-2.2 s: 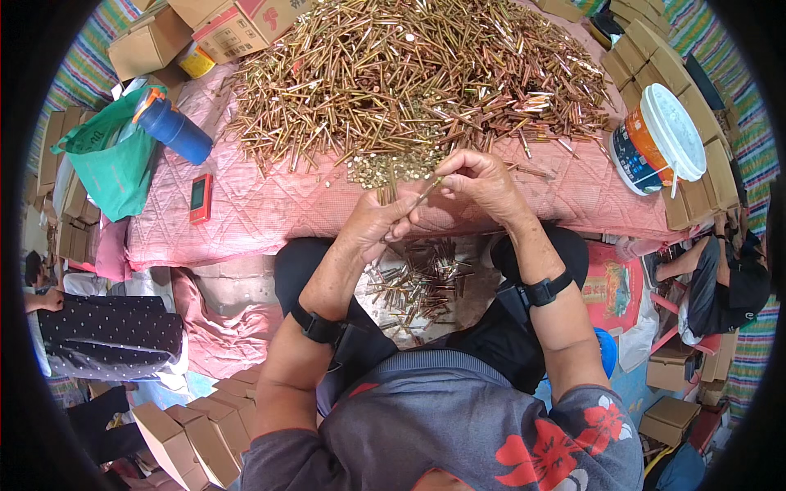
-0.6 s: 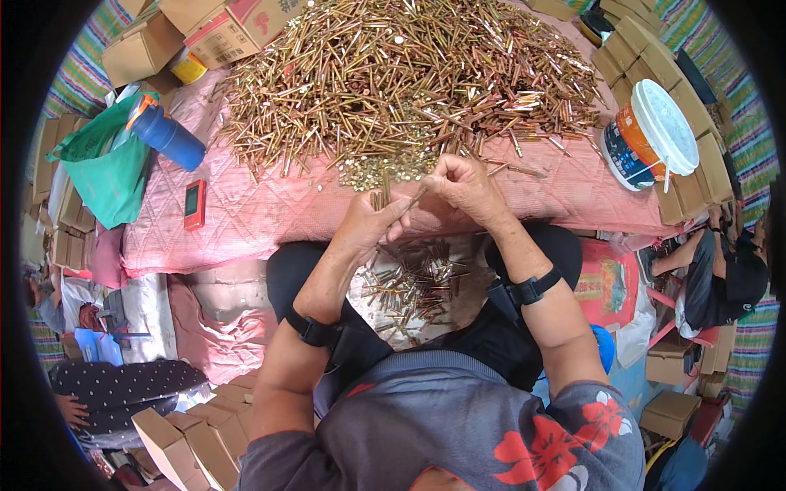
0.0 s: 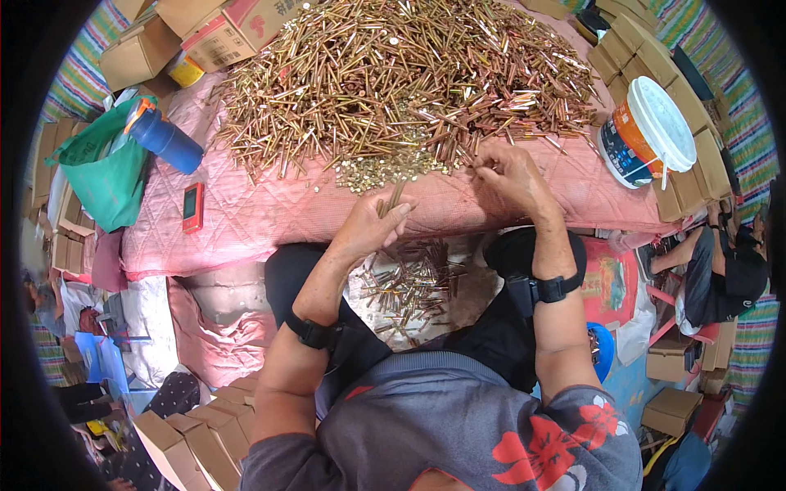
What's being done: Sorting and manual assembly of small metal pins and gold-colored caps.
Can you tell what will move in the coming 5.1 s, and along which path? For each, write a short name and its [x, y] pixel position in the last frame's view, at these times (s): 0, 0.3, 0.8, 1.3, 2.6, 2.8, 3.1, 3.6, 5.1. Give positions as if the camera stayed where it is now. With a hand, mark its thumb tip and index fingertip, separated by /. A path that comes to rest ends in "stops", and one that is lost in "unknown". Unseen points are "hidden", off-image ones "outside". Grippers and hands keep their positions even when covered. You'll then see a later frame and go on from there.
bunch of metal pins: [384, 207] [377, 202] [381, 203] [379, 201] [350, 189] [350, 190] [357, 192] [366, 194] [369, 201]
gold metal pin: hidden [401, 189] [409, 192] [405, 189] [388, 174] [389, 173] [395, 182] [408, 184] [410, 194]
copper-colored metal sleeve: hidden [477, 164] [431, 172] [436, 168] hidden hidden hidden hidden hidden
left hand: [412, 206]/[416, 210] [404, 198]/[411, 199] [410, 200]/[416, 201] [409, 199]/[417, 195] [380, 179]/[388, 180] [382, 178]/[390, 187] [389, 183]/[393, 189] [398, 190]/[401, 197] [401, 197]/[401, 211]
right hand: [483, 170]/[487, 168] [489, 167]/[487, 160] [447, 155]/[444, 158] [452, 152]/[451, 155] [418, 183]/[422, 174] [414, 181]/[418, 171] [428, 164]/[425, 163] [426, 174]/[418, 166] [423, 182]/[430, 182]

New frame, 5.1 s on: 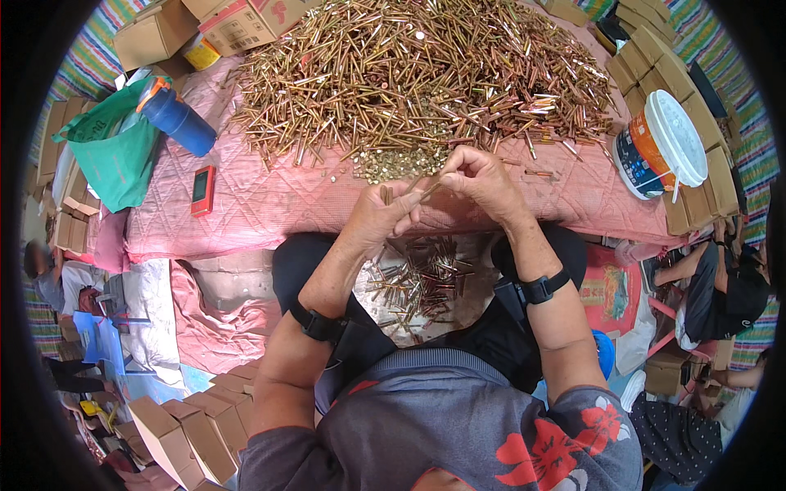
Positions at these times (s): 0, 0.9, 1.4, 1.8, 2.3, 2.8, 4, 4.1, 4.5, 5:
bunch of metal pins: [387, 194] [386, 194] [393, 199] [393, 199] [381, 190] [395, 193] [372, 183] [372, 183] [372, 185] [382, 188]
gold metal pin: hidden hidden hidden [426, 184] [418, 178] [434, 182] [410, 167] [411, 167] [409, 173] [425, 177]
left hand: [420, 192]/[419, 207] [419, 193]/[424, 201] [425, 200]/[430, 211] [427, 195]/[434, 193] [412, 184]/[416, 182] [426, 195]/[430, 193] [404, 178]/[408, 178] [401, 176]/[406, 176] [403, 179]/[405, 182] [414, 188]/[416, 189]
right hand: [442, 179]/[449, 179] [438, 171]/[439, 173] [442, 178]/[450, 186] [487, 161]/[496, 157] [494, 159]/[491, 154] [485, 151]/[484, 148] [437, 174]/[436, 169] [435, 174]/[436, 167] [438, 176]/[435, 173] [441, 167]/[438, 160]

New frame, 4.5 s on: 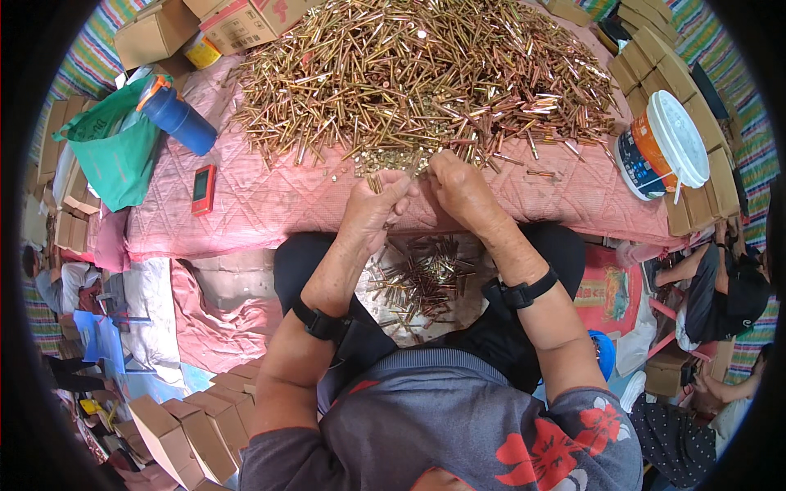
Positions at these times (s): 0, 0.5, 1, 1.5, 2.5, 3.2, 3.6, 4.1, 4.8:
gold metal pin: [411, 172] [427, 176] [429, 178] [410, 184] [408, 181] [406, 180] hidden hidden hidden
left hand: [406, 178]/[408, 181] [416, 187]/[418, 188] [415, 190]/[418, 193] [396, 190]/[401, 196] [397, 187]/[396, 196] [390, 187]/[390, 194] [406, 199]/[406, 201] [347, 157]/[364, 168] [425, 177]/[422, 166]
right hand: [441, 176]/[438, 172] [444, 166]/[440, 159] [444, 171]/[440, 165] [424, 172]/[419, 163] [413, 169]/[420, 163] [415, 174]/[416, 171] [435, 160]/[437, 171] [480, 161]/[480, 158] [480, 160]/[475, 153]

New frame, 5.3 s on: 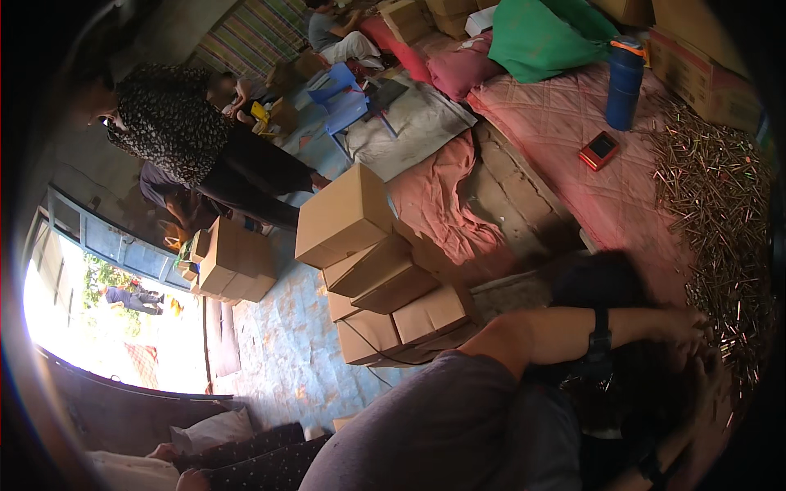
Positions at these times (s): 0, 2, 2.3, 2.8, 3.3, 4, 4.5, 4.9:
bunch of metal pins: hidden hidden [679, 327] [684, 320] [687, 326] [687, 302] [690, 309] [690, 317]
left hand: [700, 338]/[706, 337] [685, 348]/[688, 349] [681, 342]/[684, 342] [688, 337]/[691, 335] [690, 344]/[691, 342] [697, 313]/[699, 312] [700, 322]/[701, 322] [700, 313]/[703, 313]
right hand: [699, 363]/[698, 358] [712, 345]/[710, 345] [716, 345]/[713, 343] [701, 340]/[702, 337] [709, 349]/[708, 346] [706, 342]/[707, 344] [717, 333]/[720, 318] [704, 321]/[713, 307]

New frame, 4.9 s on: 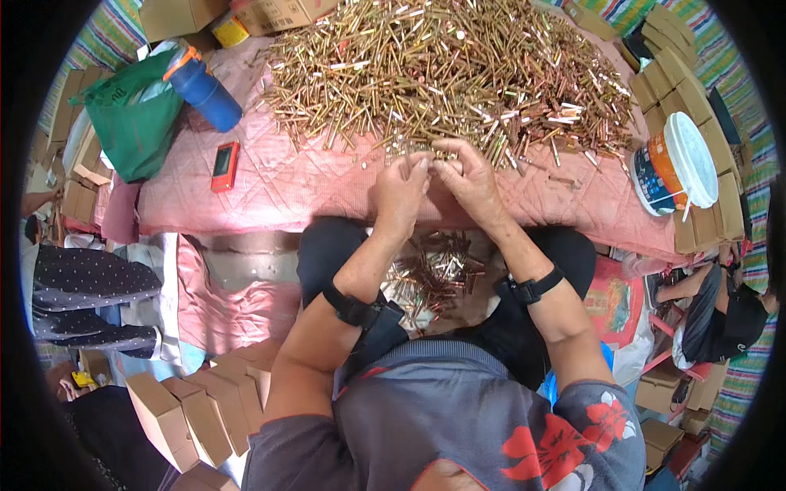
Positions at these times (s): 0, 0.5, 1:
bunch of metal pins: [423, 176] [433, 180] [390, 169]
left hand: [428, 162]/[433, 158] [457, 182]/[453, 179] [415, 157]/[423, 157]
right hand: [437, 164]/[434, 144] [479, 143]/[459, 135] [476, 166]/[472, 163]

